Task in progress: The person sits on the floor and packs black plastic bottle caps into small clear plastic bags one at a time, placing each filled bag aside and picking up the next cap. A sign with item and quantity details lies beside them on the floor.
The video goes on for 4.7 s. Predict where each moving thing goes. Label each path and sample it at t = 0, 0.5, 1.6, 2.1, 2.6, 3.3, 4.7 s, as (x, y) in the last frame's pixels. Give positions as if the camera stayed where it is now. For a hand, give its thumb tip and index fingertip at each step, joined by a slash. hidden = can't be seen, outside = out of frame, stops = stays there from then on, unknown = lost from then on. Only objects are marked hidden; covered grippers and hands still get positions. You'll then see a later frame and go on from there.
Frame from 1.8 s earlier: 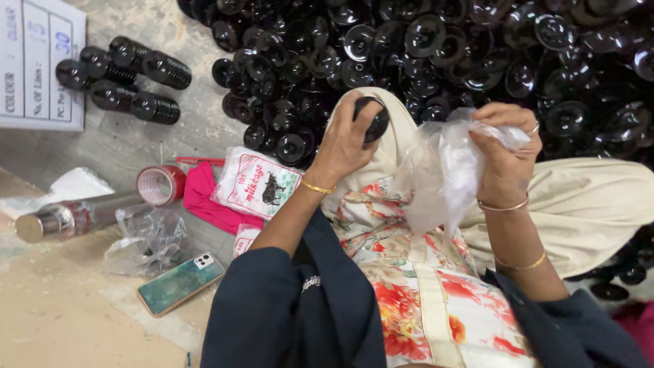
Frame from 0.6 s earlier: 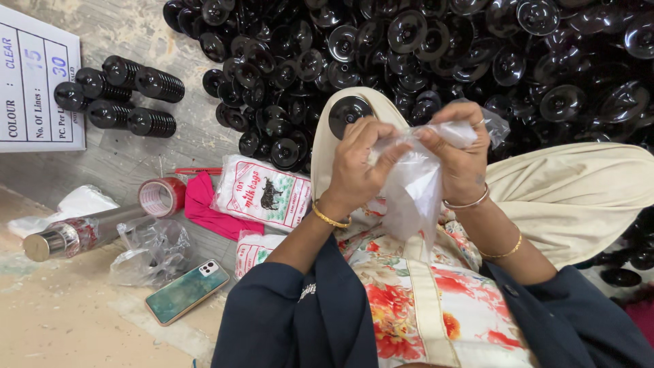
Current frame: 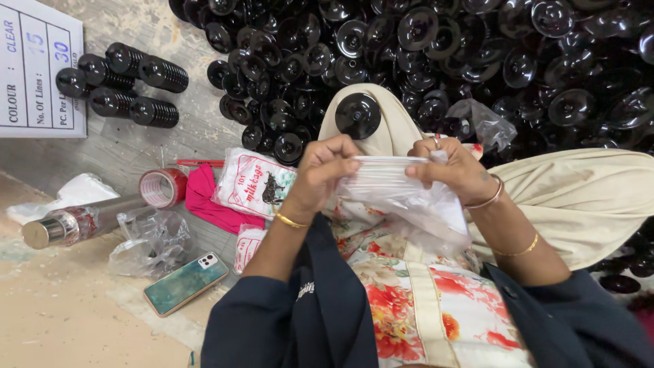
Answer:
stack of black plastic caps: (358, 116) (358, 116) (378, 136) (383, 129) (404, 144) (412, 129) (408, 133)
bunch of clear plastic bags: (419, 199) (405, 165) (526, 133) (449, 199) (415, 203) (415, 186) (416, 187)
small clear plastic bag: (380, 179) (360, 127) (381, 138) (387, 132) (404, 146) (411, 131) (407, 136)
left hand: (350, 163)/(348, 165) (330, 98)/(334, 88) (350, 152)/(366, 126) (388, 186)/(401, 168) (378, 169)/(403, 144) (386, 159)/(406, 140) (388, 154)/(397, 139)
right hand: (410, 173)/(432, 177) (380, 107)/(384, 93) (430, 151)/(411, 136) (440, 124)/(435, 135) (399, 171)/(400, 168) (407, 162)/(418, 150) (405, 159)/(411, 143)

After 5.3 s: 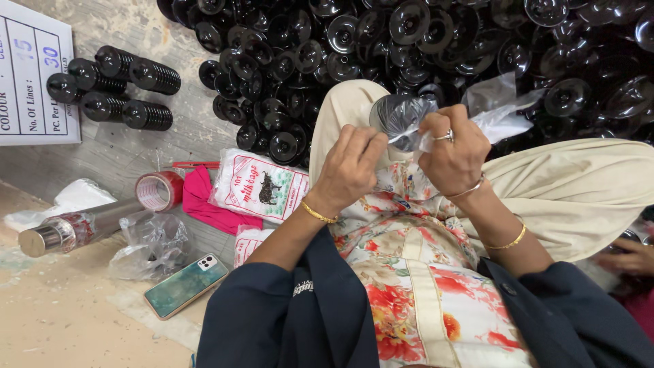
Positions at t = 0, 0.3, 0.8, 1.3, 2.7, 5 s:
stack of black plastic caps: (401, 121) (393, 135) (390, 142) (388, 135) (373, 169) hidden
bunch of clear plastic bags: (496, 121) (435, 183) (420, 205) (408, 194) (420, 204) (417, 170)
small clear plastic bag: (403, 125) (396, 137) (390, 143) (388, 137) (375, 172) hidden
left hand: (366, 155)/(382, 133) (367, 162)/(379, 141) (388, 175)/(399, 159) (384, 150)/(389, 140) (373, 169)/(382, 154) (71, 56)/(56, 56)
right hand: (430, 136)/(425, 124) (428, 141)/(421, 136) (412, 161)/(406, 158) (394, 156)/(397, 152) (393, 156)/(382, 156) (434, 135)/(442, 125)

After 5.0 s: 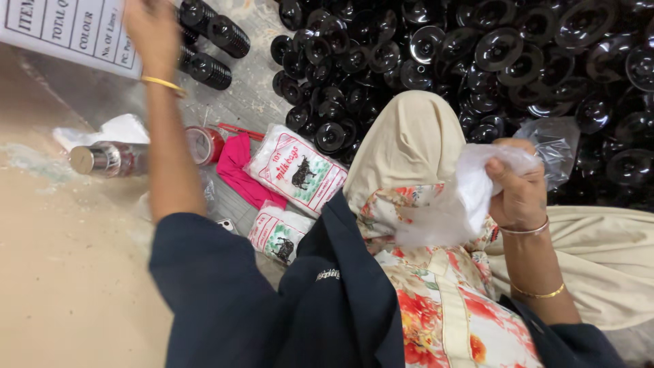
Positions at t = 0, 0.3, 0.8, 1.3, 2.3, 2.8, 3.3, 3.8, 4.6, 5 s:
stack of black plastic caps: (229, 37) (232, 38) (245, 63) (253, 95) (428, 131) (419, 136) stops
bunch of clear plastic bags: (462, 196) (486, 211) (464, 192) (483, 199) (488, 201) (478, 203) (459, 210) (456, 213) (439, 207) (449, 202)
small clear plastic bag: hidden hidden hidden hidden hidden hidden hidden hidden (407, 194) (397, 150)
left hand: outside (233, 23)/outside (264, 66)/(240, 43) (269, 96)/(244, 76) (431, 153)/(443, 117) (428, 167)/(438, 115) (468, 187)/(460, 181) (466, 190)/(458, 184) (386, 154)/(386, 142) (374, 126)/(383, 115)
right hand: (491, 167)/(501, 159) (504, 182)/(521, 177) (485, 170)/(496, 160) (502, 179)/(511, 168) (514, 171)/(516, 171) (501, 169)/(500, 172) (472, 171)/(461, 185) (465, 180)/(463, 184) (448, 175)/(457, 189) (427, 128)/(429, 134)

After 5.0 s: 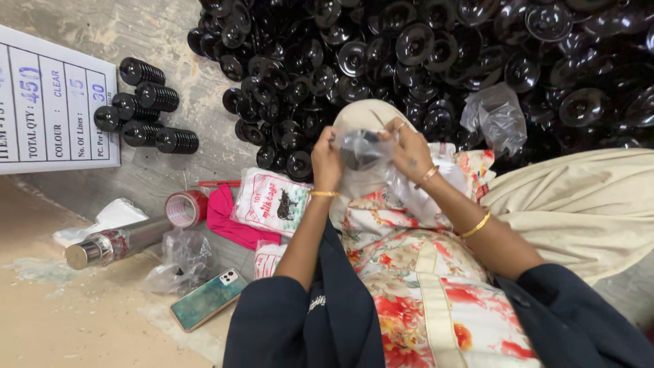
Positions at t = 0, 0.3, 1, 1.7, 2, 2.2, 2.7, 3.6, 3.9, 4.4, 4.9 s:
stack of black plastic caps: (360, 149) (390, 210) (394, 194) (407, 178) (420, 187) (428, 192) (437, 173) (429, 158) (435, 153) (433, 157) (430, 157)
bunch of clear plastic bags: (424, 192) (435, 187) (450, 195) (474, 236) (469, 236) (454, 228) (449, 225) (442, 201) (443, 207) (467, 217) (453, 207)
small clear plastic bag: (362, 158) (387, 208) (394, 187) (411, 171) (419, 181) (424, 188) (433, 171) (425, 157) (428, 154) (427, 158) (424, 159)
left hand: (334, 143)/(340, 131) (361, 182)/(364, 181) (365, 186)/(370, 174) (436, 217)/(440, 210) (436, 213)/(450, 206) (426, 195)/(438, 183) (414, 187)/(425, 182) (420, 182)/(431, 165) (419, 176)/(427, 162) (410, 177)/(419, 161) (411, 179)/(420, 164)
right hand: (381, 131)/(386, 135) (393, 171)/(393, 168) (451, 191)/(428, 179) (452, 158)/(446, 164) (449, 184)/(437, 178) (434, 186)/(428, 189) (441, 189)/(436, 186) (439, 171)/(441, 145) (438, 173)/(441, 156) (443, 178)/(439, 155) (446, 168)/(445, 163)

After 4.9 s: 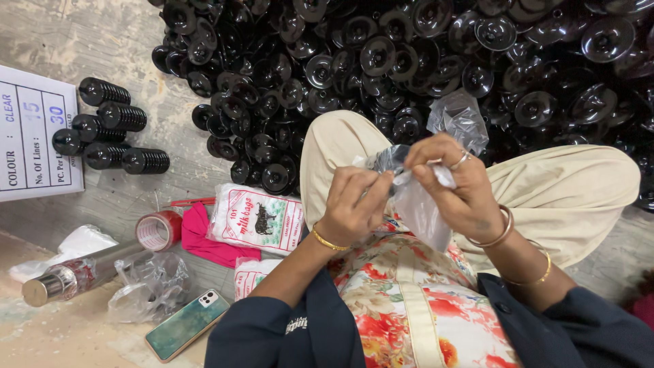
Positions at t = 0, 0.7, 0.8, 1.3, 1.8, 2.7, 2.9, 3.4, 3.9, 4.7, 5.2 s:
stack of black plastic caps: (393, 164) (387, 150) (389, 156) (380, 164) (374, 172) (355, 177) (363, 174) (278, 161) hidden hidden hidden
stack of black plastic caps: (145, 160) (145, 160) (145, 160) (145, 160) (145, 160) (145, 160) (145, 160) (145, 160) (145, 160) (157, 160) (174, 162)
bunch of clear plastic bags: (423, 210) (430, 197) (436, 202) (403, 218) (416, 216) (405, 218) (419, 174) (423, 190) (412, 169) (414, 189) (422, 193)
small clear plastic bag: (392, 166) (390, 153) (391, 158) (380, 164) (374, 173) (354, 175) (362, 173) (273, 160) hidden hidden hidden
left hand: (382, 186)/(389, 171) (366, 188)/(374, 171) (376, 194)/(383, 178) (375, 180)/(382, 171) (367, 193)/(379, 181) (368, 199)/(372, 193) (360, 197)/(366, 187) (239, 153)/(238, 155) outside (179, 155)/(141, 149) (193, 159)/(153, 151)
right hand: (414, 173)/(412, 168) (419, 154)/(420, 152) (416, 152)/(415, 149) (394, 187)/(392, 184) (389, 187)/(396, 151) (387, 191)/(376, 180) (390, 182)/(389, 174) (408, 159)/(405, 144) (429, 150)/(434, 141) (429, 145)/(438, 136) (440, 148)/(443, 144)

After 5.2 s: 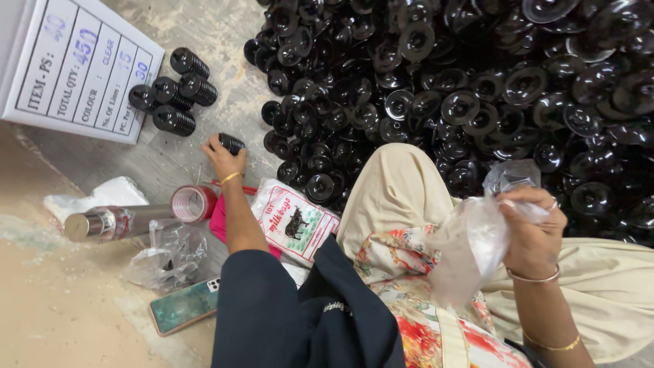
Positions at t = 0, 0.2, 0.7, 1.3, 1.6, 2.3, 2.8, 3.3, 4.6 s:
stack of black plastic caps: (231, 144) (245, 138) (401, 172) (408, 170) (411, 169) (411, 169) (411, 169) (397, 176) (431, 209)
bunch of clear plastic bags: (472, 245) (490, 248) (471, 246) (463, 240) (457, 244) (446, 259) (425, 219) (433, 235) (484, 260)
small clear plastic bag: hidden hidden hidden hidden hidden (425, 236) (399, 201) (391, 185) (422, 207)
left hand: (245, 146)/(214, 129) (263, 139)/(225, 125) (407, 192)/(412, 159) (413, 194)/(407, 140) (434, 205)/(413, 153) (409, 210)/(404, 200) (384, 170)/(381, 154) (372, 162)/(378, 159) (388, 204)/(405, 187)
right hand: (501, 208)/(507, 205) (512, 210)/(527, 215) (507, 201)/(504, 205) (499, 199)/(487, 205) (486, 202)/(476, 211) (459, 212)/(459, 232) (435, 179)/(439, 188) (412, 167)/(410, 168) (467, 213)/(465, 211)

